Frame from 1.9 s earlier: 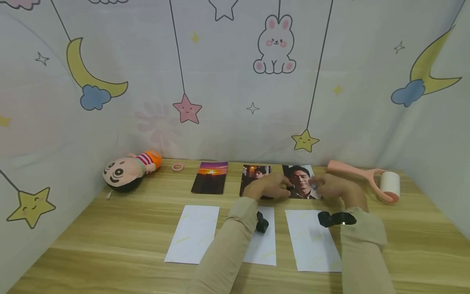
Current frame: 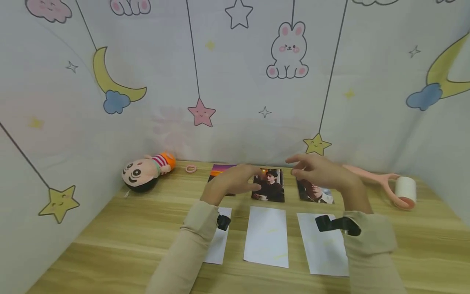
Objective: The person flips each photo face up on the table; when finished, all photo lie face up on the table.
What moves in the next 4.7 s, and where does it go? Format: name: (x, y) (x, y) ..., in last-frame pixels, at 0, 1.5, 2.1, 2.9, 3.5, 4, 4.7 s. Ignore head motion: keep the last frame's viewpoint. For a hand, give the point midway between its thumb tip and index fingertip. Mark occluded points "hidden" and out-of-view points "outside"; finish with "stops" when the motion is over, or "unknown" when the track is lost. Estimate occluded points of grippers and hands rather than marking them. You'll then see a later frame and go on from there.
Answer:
motorcycle photo with white back: (217, 240) (217, 240) (217, 240) (217, 240) (217, 240) (203, 231) (203, 231)
left hand: (259, 183) (201, 212) (193, 213) (193, 219) (189, 223) (189, 223) (189, 228)
right hand: (284, 167) (227, 212) (222, 221) (223, 222) (221, 226) (219, 229) (215, 229)

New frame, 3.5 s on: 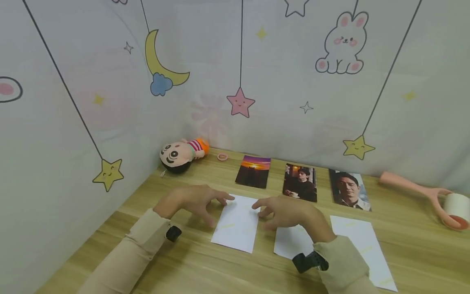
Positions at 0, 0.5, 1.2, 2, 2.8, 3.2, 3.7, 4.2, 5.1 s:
motorcycle photo with white back: (236, 222) (235, 220) (235, 220) (236, 220) (239, 220) (238, 218) (239, 216) (237, 211) (237, 212)
left hand: (221, 211) (221, 210) (221, 215) (229, 223) (234, 218) (235, 213) (236, 215) (232, 208) (231, 206)
right hand: (253, 218) (250, 220) (247, 220) (246, 218) (241, 220) (235, 222) (236, 220) (236, 217) (236, 213)

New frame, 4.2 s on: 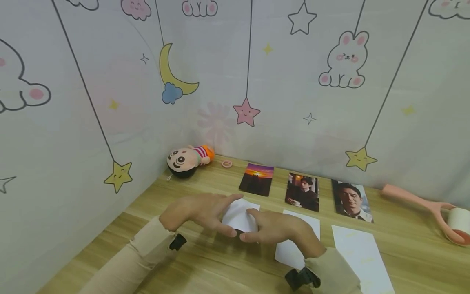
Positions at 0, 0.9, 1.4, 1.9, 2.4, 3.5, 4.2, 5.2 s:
left hand: (236, 212) (235, 210) (236, 202) (237, 202) (245, 201) (247, 210) (245, 224) (242, 231)
right hand: (239, 221) (239, 217) (243, 208) (245, 205) (244, 201) (253, 206) (255, 214) (260, 215)

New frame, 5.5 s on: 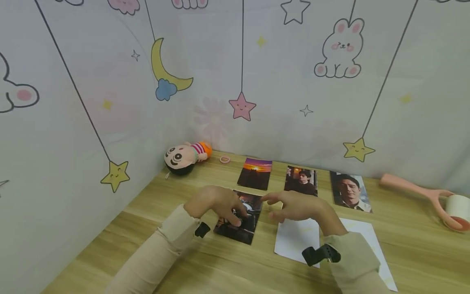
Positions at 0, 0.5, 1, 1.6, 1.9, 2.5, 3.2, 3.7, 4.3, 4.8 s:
left hand: (240, 220) (250, 218) (265, 221) (280, 222) (282, 223) (282, 225) stops
right hand: (259, 206) (280, 208) (293, 214) (304, 222) (307, 225) (307, 229) stops

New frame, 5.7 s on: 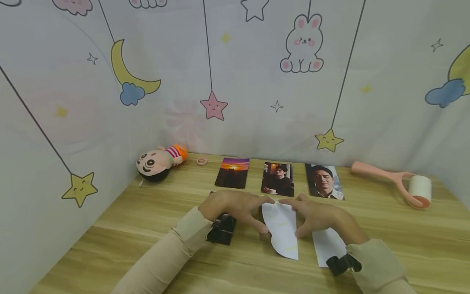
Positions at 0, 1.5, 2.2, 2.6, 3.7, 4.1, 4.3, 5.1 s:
autumn scene photo with white back: (281, 229) (276, 216) (280, 207) (283, 208) (273, 216) (273, 219) (274, 219) (276, 222)
left hand: (267, 213) (271, 207) (281, 204) (284, 204) (277, 209) (269, 224) (267, 227) (267, 233)
right hand: (281, 217) (275, 204) (278, 194) (279, 192) (281, 197) (279, 201) (279, 201) (279, 214)

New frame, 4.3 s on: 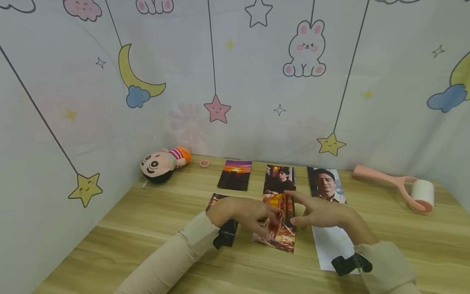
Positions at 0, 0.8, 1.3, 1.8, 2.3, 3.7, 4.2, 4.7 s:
left hand: (269, 229) (269, 235) (267, 235) (267, 234) (270, 234) (303, 237) stops
right hand: (281, 204) (281, 216) (279, 224) (286, 218) (308, 217) (330, 230) unknown

